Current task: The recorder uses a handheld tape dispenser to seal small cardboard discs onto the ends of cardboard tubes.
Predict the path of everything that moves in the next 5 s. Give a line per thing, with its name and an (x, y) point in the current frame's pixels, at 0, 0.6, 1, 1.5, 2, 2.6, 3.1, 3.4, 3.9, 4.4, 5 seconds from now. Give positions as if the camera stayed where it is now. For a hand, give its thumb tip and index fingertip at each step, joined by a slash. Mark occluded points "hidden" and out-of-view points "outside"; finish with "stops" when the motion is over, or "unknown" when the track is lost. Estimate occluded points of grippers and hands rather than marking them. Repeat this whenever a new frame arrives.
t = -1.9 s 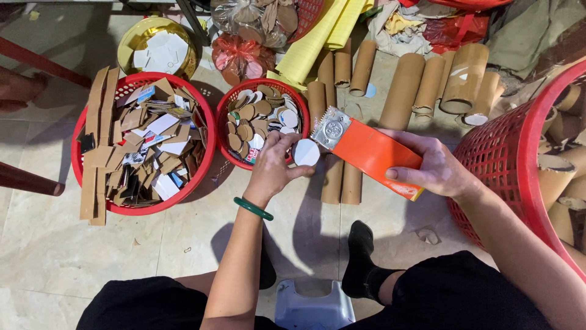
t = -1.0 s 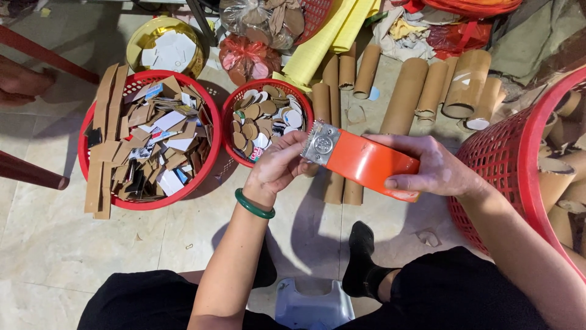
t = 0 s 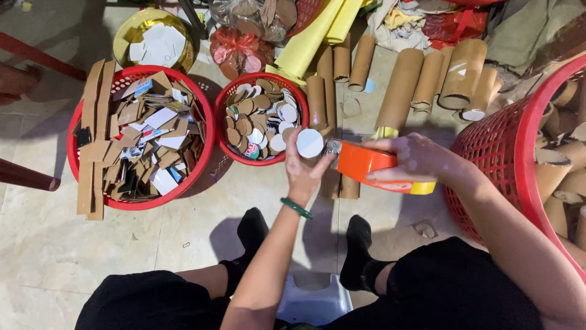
orange tape dispenser: (375, 165) (381, 152) (366, 146) (402, 159) (381, 165) (384, 180) (418, 132) (405, 112) (397, 113) (405, 114) (411, 137)
long cardboard tube with white cap: (309, 149) (309, 156) (310, 166) (307, 155) (317, 149) (313, 155) (337, 115) (347, 116) (347, 147) stops
short cardboard tube: (362, 62) (362, 62) (362, 62) (362, 62) (362, 62) (362, 62) (362, 62) (362, 62) (362, 62) (367, 81) (332, 196)
short cardboard tube: (342, 60) (342, 60) (342, 60) (342, 60) (342, 60) (342, 60) (342, 60) (342, 60) (342, 60) (346, 79) (308, 181)
left hand: (332, 154)/(299, 128) (315, 166)/(304, 124) (300, 121)/(317, 122) (267, 136)/(269, 135) (342, 152)/(328, 133) (332, 153)/(303, 135) (354, 125)/(312, 94) (362, 121)/(354, 100) (353, 119)/(356, 103) (367, 98)/(358, 83) (334, 205)/(319, 188)
right hand: (362, 184)/(359, 148) (397, 168)/(392, 133) (395, 172)/(373, 126) (413, 172)/(397, 135) (375, 181)/(370, 143) (372, 209)/(368, 163) (400, 152)/(418, 109) (399, 137)/(421, 107) (393, 135)/(413, 109) (402, 135)/(423, 109) (418, 157)/(415, 123)

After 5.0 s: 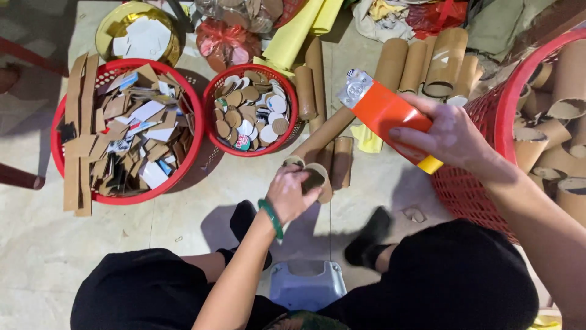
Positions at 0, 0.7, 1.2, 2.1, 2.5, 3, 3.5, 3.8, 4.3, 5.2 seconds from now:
orange tape dispenser: (388, 116) (374, 155) (362, 189) (367, 189) (370, 188) (381, 187) (379, 186) (373, 187) (374, 187) (403, 199)
long cardboard tube with white cap: (325, 135) (325, 135) (325, 135) (325, 135) (325, 135) (346, 140) (357, 141) stops
short cardboard tube: (317, 181) (315, 174) (313, 178) (317, 173) (331, 169) (351, 158) (351, 158) (351, 158) (351, 158) (350, 168)
short cardboard tube: (293, 167) (293, 170) (292, 167) (292, 164) (301, 160) (311, 163) stops
left hand: (320, 189)/(305, 174) (313, 182)/(305, 172) (312, 185)/(308, 182) (297, 191)/(301, 146) (316, 179)/(311, 152) (316, 174)/(325, 139) (318, 175)/(318, 142) (275, 122)/(277, 117) (275, 111)/(274, 109) (335, 195)/(326, 179)
right hand: (395, 135)/(391, 103) (376, 176)/(395, 143) (359, 203)/(376, 178) (365, 203)/(381, 181) (367, 201)/(384, 181) (377, 199)/(396, 182) (376, 196)/(393, 179) (371, 198)/(387, 182) (372, 198)/(389, 181) (400, 209)/(415, 195)

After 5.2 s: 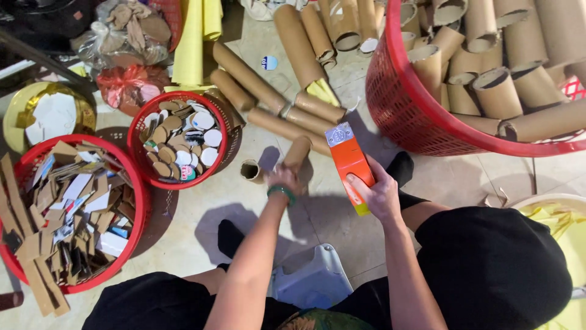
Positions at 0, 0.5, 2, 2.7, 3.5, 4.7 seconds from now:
orange tape dispenser: (350, 165) (354, 165) (342, 172) (338, 176) (352, 195) (342, 177)
left hand: (302, 184)/(288, 172) (318, 158)/(325, 137) (288, 145)/(285, 143) (290, 138)/(285, 136) (283, 136)/(282, 140) (304, 138)/(291, 119)
right hand: (349, 176)/(361, 156) (352, 176)/(366, 155) (341, 184)/(355, 162) (342, 189)/(347, 165) (353, 202)/(354, 181) (345, 189)/(348, 164)

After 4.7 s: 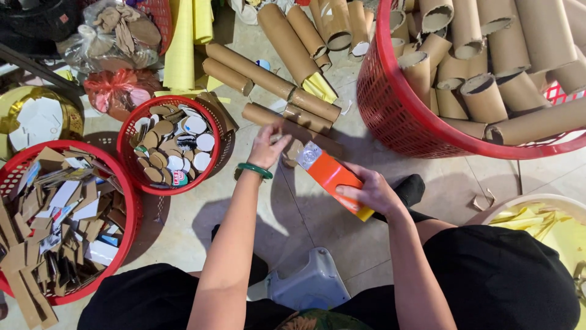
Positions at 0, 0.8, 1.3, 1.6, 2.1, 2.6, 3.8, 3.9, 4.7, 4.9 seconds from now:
orange tape dispenser: (333, 179) (355, 187) (330, 189) (328, 186) (331, 189) (342, 189) stops
short cardboard tube: (292, 154) (292, 154) (297, 156) (299, 154) (290, 134) (230, 124) (279, 159) stops
small red basket of cardboard discs: (169, 144) (169, 144) (169, 144) (169, 144) (169, 144) (169, 144) (204, 172) (204, 171) (211, 171) (211, 171)
brown cardboard disc: (292, 149) (292, 149) (296, 155) (299, 156) (291, 136) (205, 123) hidden hidden hidden hidden
left hand: (295, 140)/(282, 121) (263, 132)/(271, 141) (315, 158)/(302, 145) (305, 154)/(301, 149) (301, 135)/(290, 127) (265, 169)/(228, 146) (247, 170)/(237, 161) (247, 171)/(238, 163) (282, 151)/(281, 150) (284, 152)/(280, 150)
right hand: (337, 191)/(340, 166) (354, 194)/(356, 174) (322, 191)/(330, 173) (320, 194)/(329, 168) (324, 196)/(334, 174) (334, 193)/(340, 172) (339, 192)/(349, 170) stops

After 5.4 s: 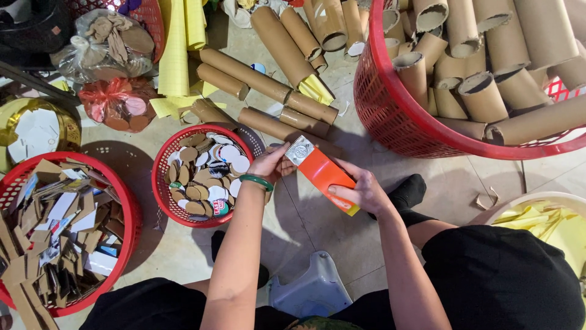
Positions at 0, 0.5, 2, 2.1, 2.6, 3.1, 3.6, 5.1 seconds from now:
orange tape dispenser: (322, 174) (326, 177) (321, 188) (320, 187) (332, 187) (318, 183) (339, 187) (327, 181)
short cardboard tube: (285, 166) (288, 166) (286, 161) (288, 161) (285, 162) (281, 178) (284, 163) (281, 157)
left hand: (287, 142)/(292, 147) (294, 143)/(294, 154) (276, 150)/(268, 149) (283, 153)/(282, 146) (285, 175)/(288, 143) (279, 160)/(287, 158) (263, 149)/(260, 153) (288, 158)/(279, 145)
right hand: (330, 190)/(331, 162) (331, 191)/(330, 165) (317, 196)/(329, 176) (316, 197)/(329, 173) (323, 194)/(333, 170) (327, 198)/(322, 170) (336, 197)/(339, 175) (324, 187)/(331, 164)

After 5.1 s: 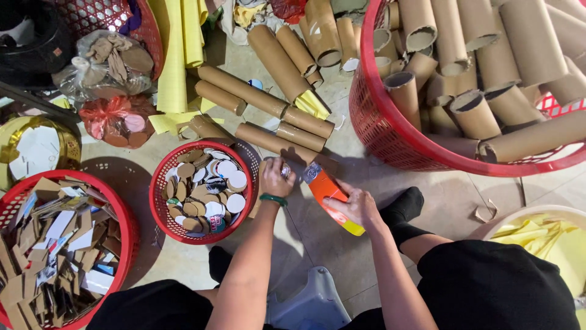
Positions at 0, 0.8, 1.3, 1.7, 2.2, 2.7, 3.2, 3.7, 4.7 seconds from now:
orange tape dispenser: (330, 196) (323, 186) (330, 175) (330, 179) (334, 182) (328, 191) (333, 193) stops
short cardboard tube: (284, 171) (251, 137) (234, 116) stops
short cardboard tube: (297, 51) (297, 51) (297, 51) (286, 54) (282, 172) (287, 177) stops
white cardboard disc: hidden hidden hidden hidden hidden hidden (247, 169) (285, 174) (287, 177)
left hand: (291, 173)/(282, 159) (295, 125)/(280, 94) (309, 108)/(308, 87) (298, 82)/(287, 60) (290, 181)/(272, 161) (241, 171)/(238, 163) (255, 172)/(231, 154) (290, 186)/(271, 165) (294, 186)/(278, 170)
right hand: (326, 202)/(333, 179) (321, 192)/(331, 175) (327, 180)/(337, 165) (328, 184)/(338, 168) (332, 187)/(338, 170) (330, 199)/(335, 179) (332, 201)/(342, 179) stops

